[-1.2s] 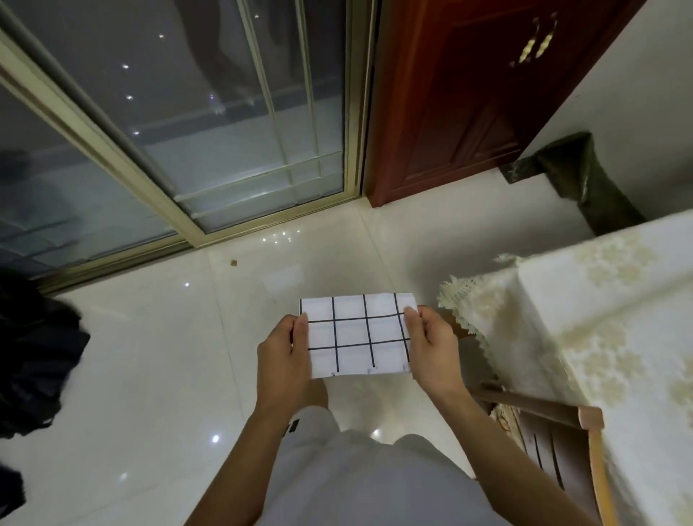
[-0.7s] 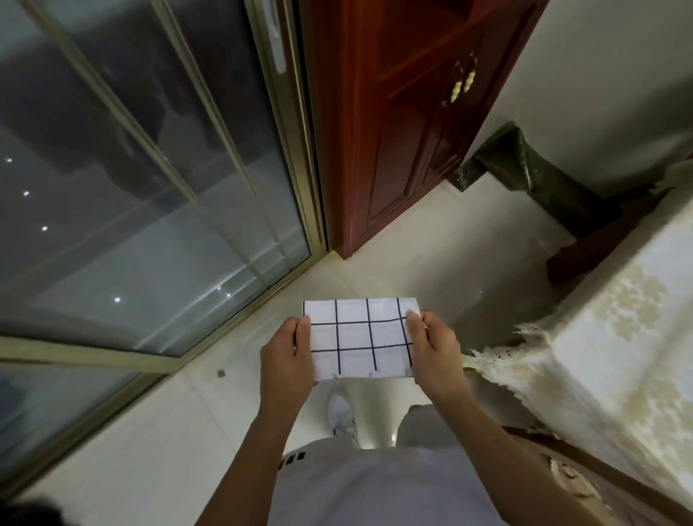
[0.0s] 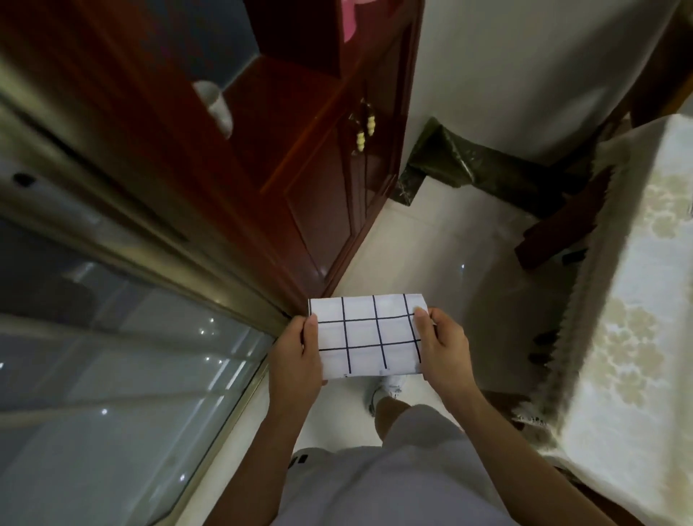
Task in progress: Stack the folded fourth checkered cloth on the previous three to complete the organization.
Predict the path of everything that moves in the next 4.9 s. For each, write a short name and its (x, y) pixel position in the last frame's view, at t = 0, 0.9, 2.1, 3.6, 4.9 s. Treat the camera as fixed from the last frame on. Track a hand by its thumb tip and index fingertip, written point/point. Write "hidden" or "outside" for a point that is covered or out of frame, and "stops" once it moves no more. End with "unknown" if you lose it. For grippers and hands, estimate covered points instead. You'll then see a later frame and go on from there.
folded white checkered cloth: (368, 335) (497, 143) (687, 124) outside outside
left hand: (311, 319)/(321, 336) (465, 115)/(462, 123) outside/(683, 94) outside outside
right hand: (419, 310)/(415, 334) (546, 140)/(536, 163) outside outside outside

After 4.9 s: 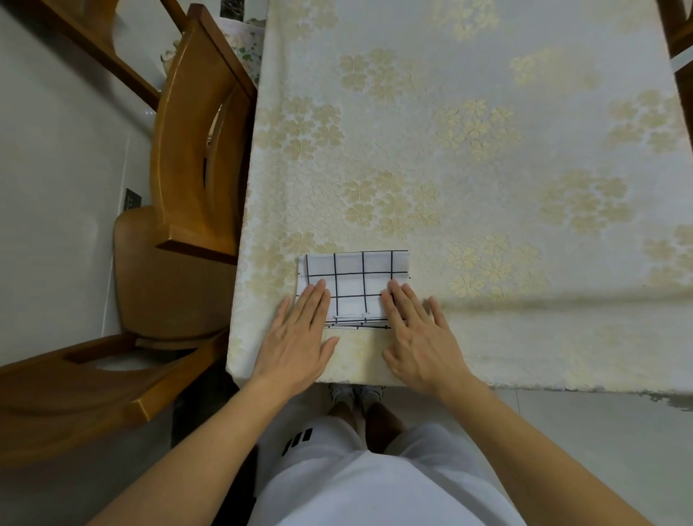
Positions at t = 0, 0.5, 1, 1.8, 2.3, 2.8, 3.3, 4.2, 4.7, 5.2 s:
left hand: (334, 334)/(321, 293) (334, 339)/(320, 295) (332, 372)/(318, 324) (326, 344)/(300, 301) (332, 339)/(302, 295) (330, 297)/(324, 261) (329, 322)/(320, 281) (324, 369)/(307, 324) (327, 368)/(309, 321) (322, 359)/(309, 315)
right hand: (389, 345)/(387, 292) (385, 351)/(386, 299) (389, 375)/(401, 322) (376, 345)/(402, 290) (368, 336)/(399, 284) (365, 307)/(390, 264) (370, 320)/(396, 278) (375, 364)/(398, 320) (376, 360)/(399, 318) (385, 355)/(399, 316)

